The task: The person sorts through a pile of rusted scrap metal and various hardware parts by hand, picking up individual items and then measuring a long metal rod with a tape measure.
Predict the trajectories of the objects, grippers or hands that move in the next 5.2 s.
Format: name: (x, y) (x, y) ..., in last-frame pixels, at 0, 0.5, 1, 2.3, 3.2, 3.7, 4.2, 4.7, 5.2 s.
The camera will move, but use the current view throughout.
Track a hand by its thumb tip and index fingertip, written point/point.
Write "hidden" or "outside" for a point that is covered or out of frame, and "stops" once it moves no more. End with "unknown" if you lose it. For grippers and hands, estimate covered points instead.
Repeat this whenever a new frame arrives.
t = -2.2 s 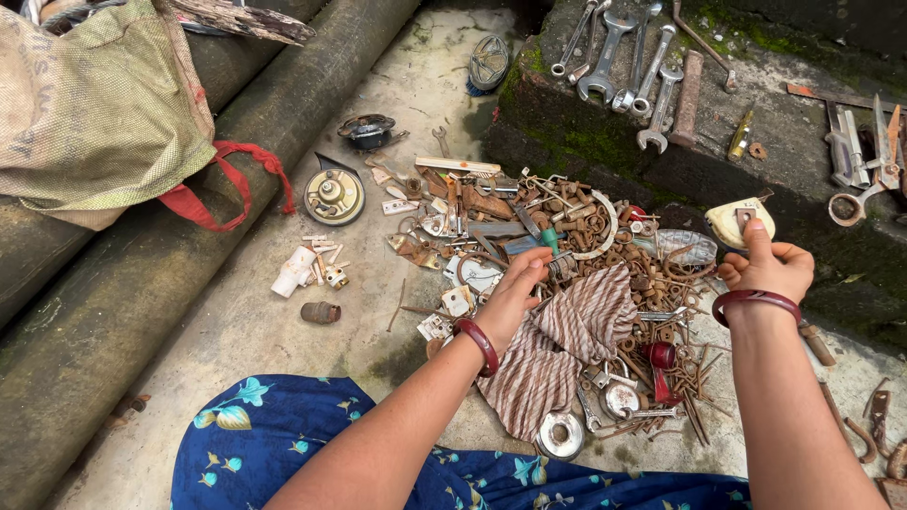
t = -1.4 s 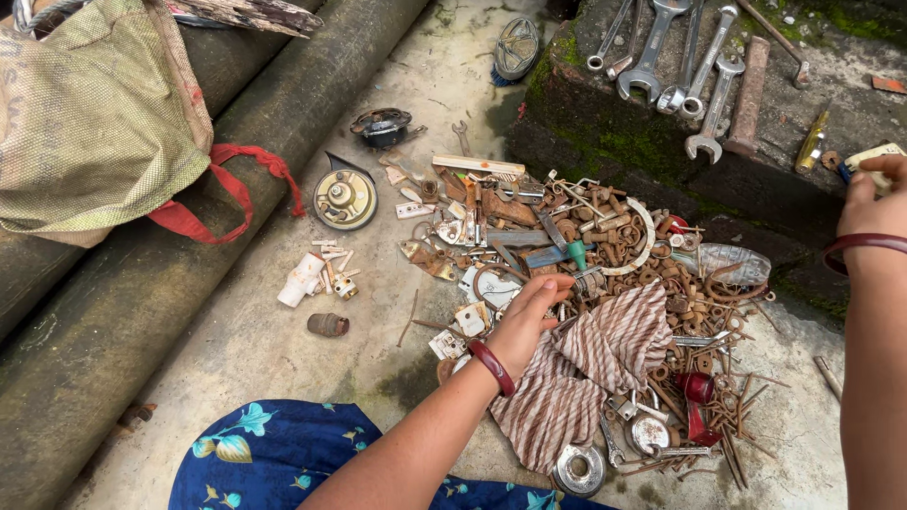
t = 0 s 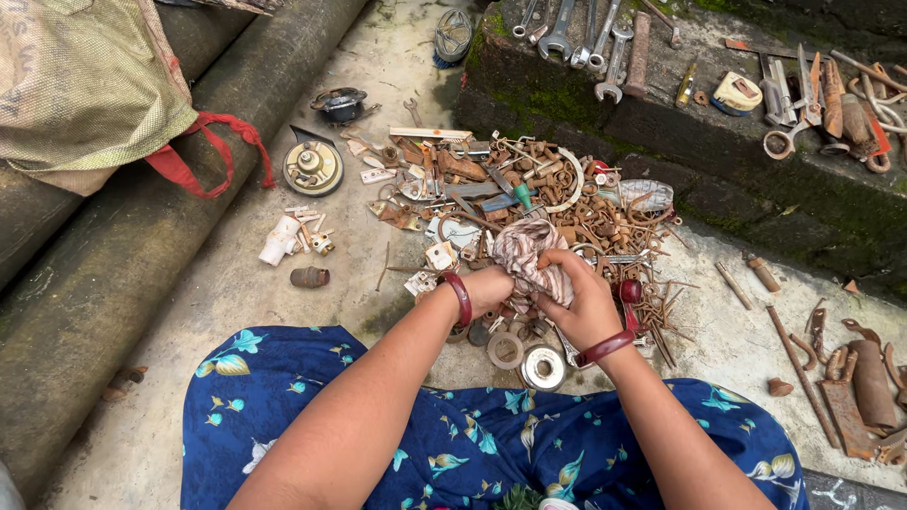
brown and white striped cloth: (530, 261) (775, 295) (756, 352) (756, 352) (705, 307) (533, 301) (609, 290) (577, 267) (518, 281)
silver open-ended wrench: hidden (621, 263) (605, 259) (586, 265) (519, 223) (542, 263) (567, 307) (540, 273) (535, 255)
left hand: (533, 285)/(545, 290) (516, 271)/(523, 266) (507, 269)/(512, 267) (547, 287)/(543, 278) (504, 248)/(515, 255) (496, 261)/(519, 271) (533, 270)/(542, 303) (513, 252)/(524, 282) (505, 239)/(508, 274)
right hand: (537, 300)/(542, 262) (774, 307)/(802, 306) (628, 275)/(624, 254) (589, 260)/(593, 257) (724, 299)/(731, 299) (524, 309)/(515, 267) (600, 284)/(602, 260) (570, 272)/(571, 249) (518, 302)/(517, 277)

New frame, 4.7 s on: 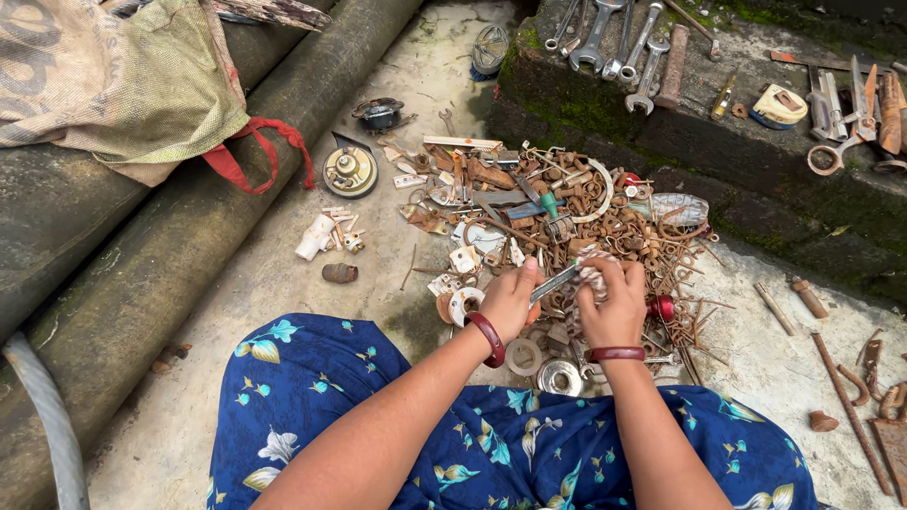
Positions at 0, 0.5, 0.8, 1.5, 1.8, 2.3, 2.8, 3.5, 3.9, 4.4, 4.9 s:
brown and white striped cloth: (590, 279) (530, 290) (580, 265) (554, 263) (527, 285) (538, 277) (566, 260) (531, 284) (528, 283) (539, 273) (564, 265)
silver open-ended wrench: (554, 283) (553, 271) (555, 279) (537, 282) (553, 270) (564, 266) (551, 277) (561, 273) (561, 271) (564, 267) (550, 276)
left hand: (530, 262)/(541, 293) (523, 249)/(525, 284) (534, 257)/(533, 291) (526, 255)/(525, 292) (523, 247)/(525, 282) (528, 255)/(529, 286) (534, 255)/(533, 291) (532, 247)/(532, 283) (530, 247)/(528, 281) (532, 254)/(535, 279) (531, 256)/(530, 288)
right hand: (586, 285)/(588, 262) (533, 312)/(532, 288) (584, 273)/(590, 256) (556, 287)/(557, 263) (529, 315)/(527, 288) (542, 300)/(542, 278) (575, 273)/(579, 252) (530, 316)/(534, 287) (529, 314)/(532, 286) (543, 299)/(544, 276) (576, 268)/(582, 251)

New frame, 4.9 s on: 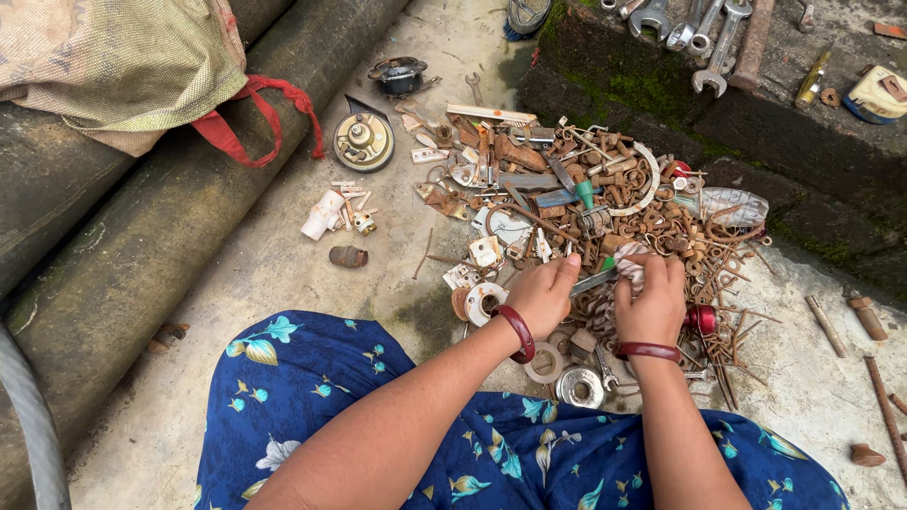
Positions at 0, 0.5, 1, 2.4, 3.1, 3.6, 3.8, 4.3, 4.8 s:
brown and white striped cloth: (618, 280) (620, 301) (619, 304) (623, 286) (617, 303) (616, 306) (614, 317) (602, 320) (597, 320)
silver open-ended wrench: (592, 282) (602, 283) (635, 275) (605, 276) (616, 279) (612, 267) (599, 279) (592, 284) (587, 295)
left hand: (573, 259)/(567, 292) (584, 263)/(576, 285) (606, 292)/(581, 306) (589, 275)/(564, 323) (592, 297)/(561, 302) (584, 274)/(557, 288) (579, 287)/(552, 294) (573, 292)/(548, 298) (569, 302)/(539, 303)
right hand: (624, 276)/(634, 257) (641, 276)/(656, 266) (644, 271)/(639, 261) (632, 274)/(649, 262) (654, 276)/(651, 265) (640, 281)/(634, 267) (618, 303)/(624, 286) (620, 312)/(622, 294) (616, 327)/(615, 305)

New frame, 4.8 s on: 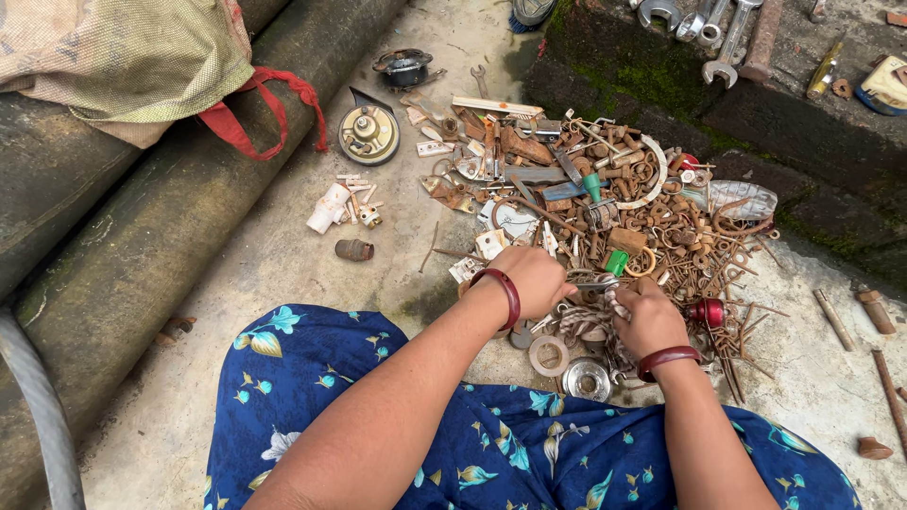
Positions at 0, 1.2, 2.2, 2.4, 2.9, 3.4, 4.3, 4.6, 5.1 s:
brown and white striped cloth: (601, 312) (618, 292) (607, 309) (612, 296) (609, 277) (564, 331) (620, 282) (595, 290) (586, 293)
silver open-ended wrench: (591, 286) (620, 253) (590, 276) (600, 254) (610, 255) (613, 267) (572, 230) stops
left hand: (574, 293)/(543, 295) (587, 262)/(565, 275) (576, 284)/(546, 288) (576, 261)/(551, 276) (597, 256)/(571, 299) (608, 276)/(608, 265) (599, 260)/(586, 250) (594, 251)/(581, 247) (606, 265)/(592, 252)
right hand: (620, 319)/(619, 296) (646, 272)/(645, 253) (616, 303)/(623, 284) (628, 277)/(628, 261) (600, 291)/(612, 245) (585, 286)/(576, 283) (663, 257)/(645, 252) (627, 268)/(628, 256) (612, 257)/(610, 245)

